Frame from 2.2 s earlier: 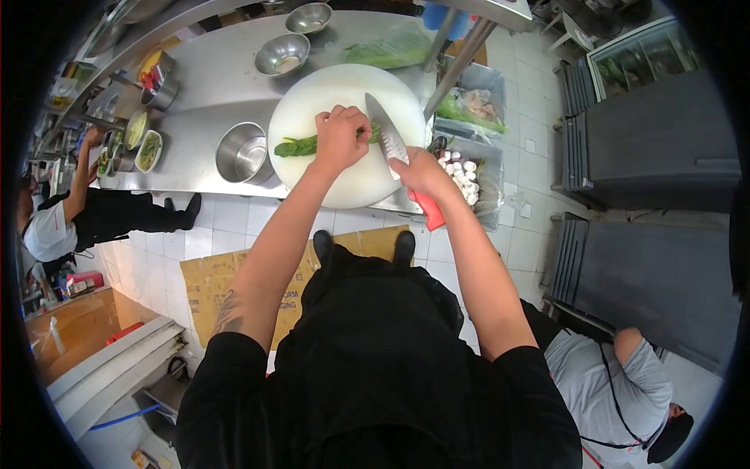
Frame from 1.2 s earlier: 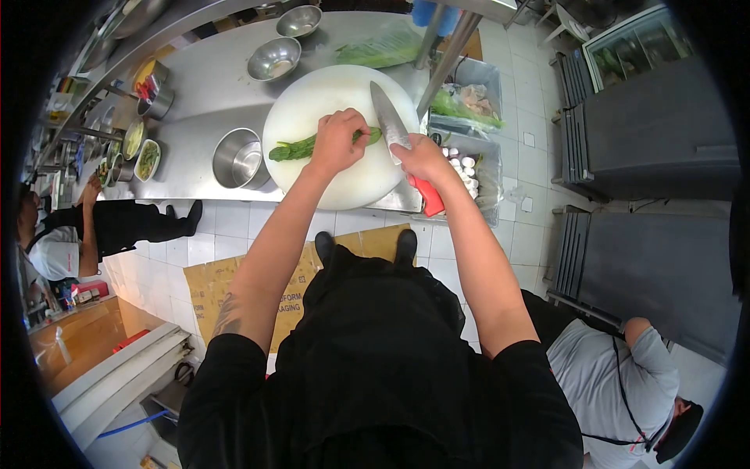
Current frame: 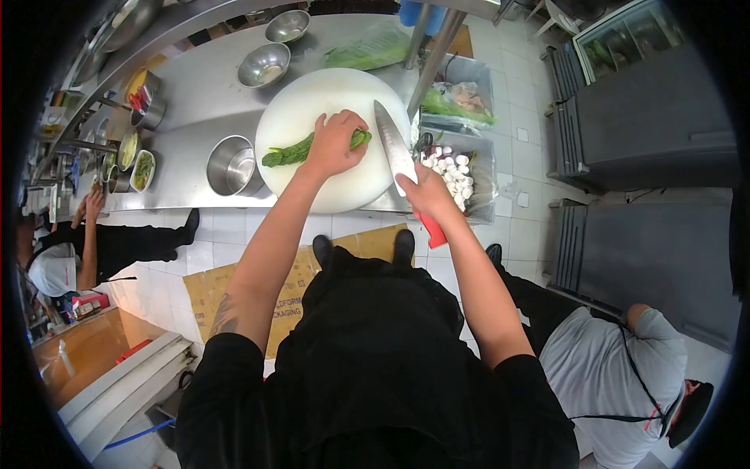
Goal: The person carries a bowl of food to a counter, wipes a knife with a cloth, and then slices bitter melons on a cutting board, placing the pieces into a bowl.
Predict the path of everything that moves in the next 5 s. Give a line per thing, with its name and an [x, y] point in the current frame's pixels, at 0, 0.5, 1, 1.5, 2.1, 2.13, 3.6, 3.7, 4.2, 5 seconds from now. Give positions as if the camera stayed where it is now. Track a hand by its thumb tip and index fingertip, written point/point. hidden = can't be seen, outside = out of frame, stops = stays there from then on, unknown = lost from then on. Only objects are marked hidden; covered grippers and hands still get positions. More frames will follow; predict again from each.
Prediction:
red-handled chef's knife: [404, 171] [394, 162] [391, 213] [419, 207] [441, 213] [446, 216] [448, 206] [447, 203] [468, 198] [460, 207]
dark green sliced bitter melon: [314, 148] [314, 148] [311, 148] [314, 144] [309, 144] [311, 144] [231, 136] [230, 150] [237, 168] [237, 168]
left hand: [360, 145]/[362, 132] [361, 140]/[360, 135] [352, 131]/[354, 127] [285, 148]/[275, 131] [295, 163]/[282, 133] [298, 164]/[286, 133] [247, 125]/[234, 122] [243, 136]/[223, 128] [322, 172]/[305, 145] [434, 174]/[435, 173]
right hand: [398, 177]/[406, 183] [388, 168]/[396, 174] [387, 217]/[399, 224] [422, 215]/[431, 214] [439, 227]/[444, 227] [443, 230]/[448, 231] [448, 220]/[448, 218] [447, 216]/[447, 213] [469, 209]/[468, 213] [477, 236]/[477, 243]

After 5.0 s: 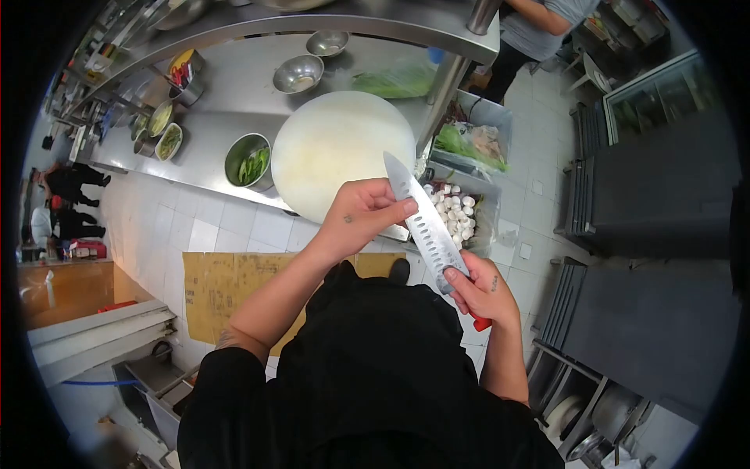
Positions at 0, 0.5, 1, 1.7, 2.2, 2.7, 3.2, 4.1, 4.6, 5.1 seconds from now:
red-handled chef's knife: [436, 242] [420, 236] [471, 232] [429, 266] [428, 250] [414, 230] [410, 198] [361, 204] [367, 203] [350, 192]
long light green bitter melon: hidden hidden hidden hidden [389, 90] [341, 82] [337, 135] stops
left hand: [411, 206]/[414, 206] [387, 198]/[395, 201] [380, 110]/[382, 99] [378, 90]/[380, 85] [369, 76]/[377, 69] [303, 107]/[315, 87] [295, 169]/[290, 148] [290, 158]/[293, 142] [290, 157]/[293, 141] [287, 156]/[287, 146]
right hand: [445, 271]/[446, 278] [429, 267]/[429, 275] [468, 249]/[464, 257] [422, 277]/[418, 290] [423, 261]/[425, 278] [409, 244]/[417, 259] [407, 223]/[409, 220] [354, 222]/[360, 219] [359, 222]/[363, 217] [340, 200]/[349, 206]

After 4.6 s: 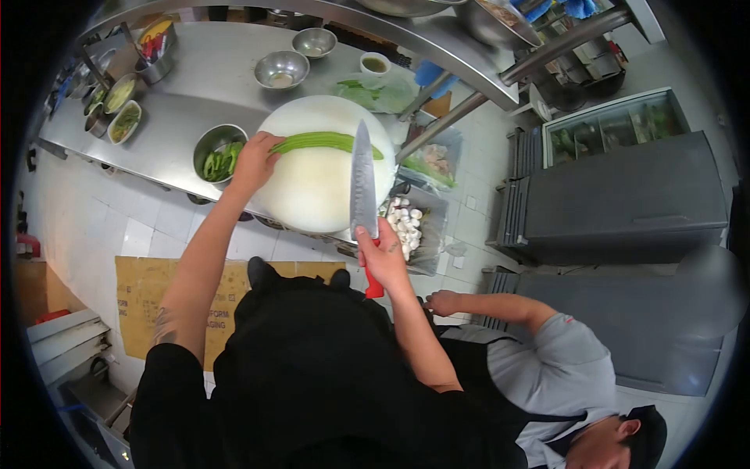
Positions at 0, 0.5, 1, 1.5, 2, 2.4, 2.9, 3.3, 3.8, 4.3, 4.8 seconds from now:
red-handled chef's knife: [364, 211] [343, 199] [311, 152] [313, 161] [305, 145] [306, 167] [325, 228] [317, 157] [315, 182] [333, 190] [324, 163]
left hand: [276, 155]/[283, 139] [273, 155]/[275, 143] [276, 152]/[278, 141] [278, 152]/[277, 147] [273, 154]/[275, 150] [272, 152]/[276, 149] [276, 148]/[276, 145] [282, 152]/[284, 149] [281, 151]/[285, 148] [290, 149]/[291, 143] [288, 150]/[292, 146]
right hand: [358, 229]/[359, 224] [335, 206]/[339, 212] [302, 153]/[306, 159] [306, 163]/[311, 169] [298, 150]/[305, 160] [298, 171]/[307, 177] [321, 234]/[330, 238] [310, 161]/[315, 166] [310, 189]/[321, 197] [328, 197]/[334, 202] [316, 168]/[321, 178]

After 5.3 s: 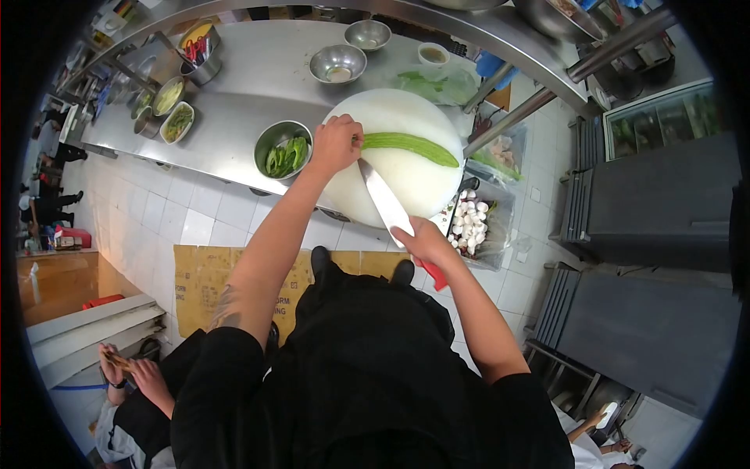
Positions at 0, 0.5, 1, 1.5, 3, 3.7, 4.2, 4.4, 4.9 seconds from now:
red-handled chef's knife: [396, 220] [402, 157] [399, 181] [422, 182] [415, 180] [408, 162] [399, 215] [423, 228] [418, 157]
left hand: [354, 144]/[358, 140] [367, 147]/[370, 140] [365, 146]/[370, 144] [379, 147]/[382, 140] [377, 156]/[382, 143] [375, 149]/[379, 147] [376, 147]/[377, 147] [380, 145]/[382, 143] [385, 149]/[390, 148]
right hand: [393, 227]/[403, 232] [396, 162]/[400, 169] [393, 187]/[401, 196] [417, 189]/[420, 194] [411, 187]/[414, 194] [400, 167]/[404, 175] [395, 223]/[406, 231] [418, 236]/[422, 243] [411, 163]/[415, 173]

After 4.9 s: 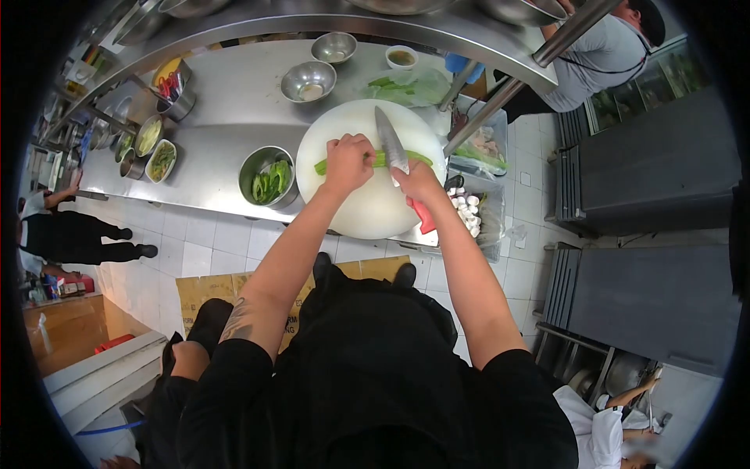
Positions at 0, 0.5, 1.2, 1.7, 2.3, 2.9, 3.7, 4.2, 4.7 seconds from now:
red-handled chef's knife: [398, 164] [403, 241] [408, 170] [408, 242] [412, 166] [403, 186] [402, 187] [400, 188] [451, 223]
left hand: [365, 161]/[369, 159] [366, 159]/[370, 158] [376, 160]/[378, 157] [376, 159]/[382, 155] [380, 162]/[383, 153] [379, 157]/[382, 157] [376, 162]/[377, 149] [380, 159]/[379, 157] [383, 163]/[386, 150]
right hand: [392, 170]/[398, 179] [403, 246]/[411, 250] [401, 175]/[406, 184] [408, 248]/[413, 252] [407, 171]/[411, 179] [398, 194]/[406, 203] [397, 192]/[405, 200] [394, 194]/[402, 201] [445, 237]/[446, 229]

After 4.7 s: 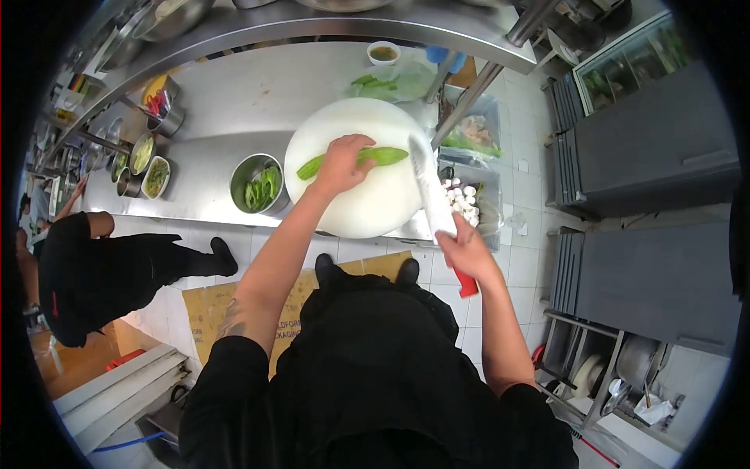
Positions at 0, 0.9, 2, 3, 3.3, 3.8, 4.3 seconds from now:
red-handled chef's knife: [441, 217] [395, 160] [403, 163] [411, 169] [410, 176] [401, 222] [424, 228]
left hand: [369, 161]/[371, 148] [363, 158]/[365, 155] [371, 160]/[374, 155] [378, 159]/[382, 153] [377, 158]/[381, 155] [366, 144]/[369, 132] [352, 173]/[344, 142]
right hand: [435, 232]/[437, 224] [392, 164]/[397, 173] [400, 168]/[405, 175] [409, 174]/[415, 180] [407, 182]/[411, 190] [405, 228]/[408, 238] [426, 238]/[431, 248]

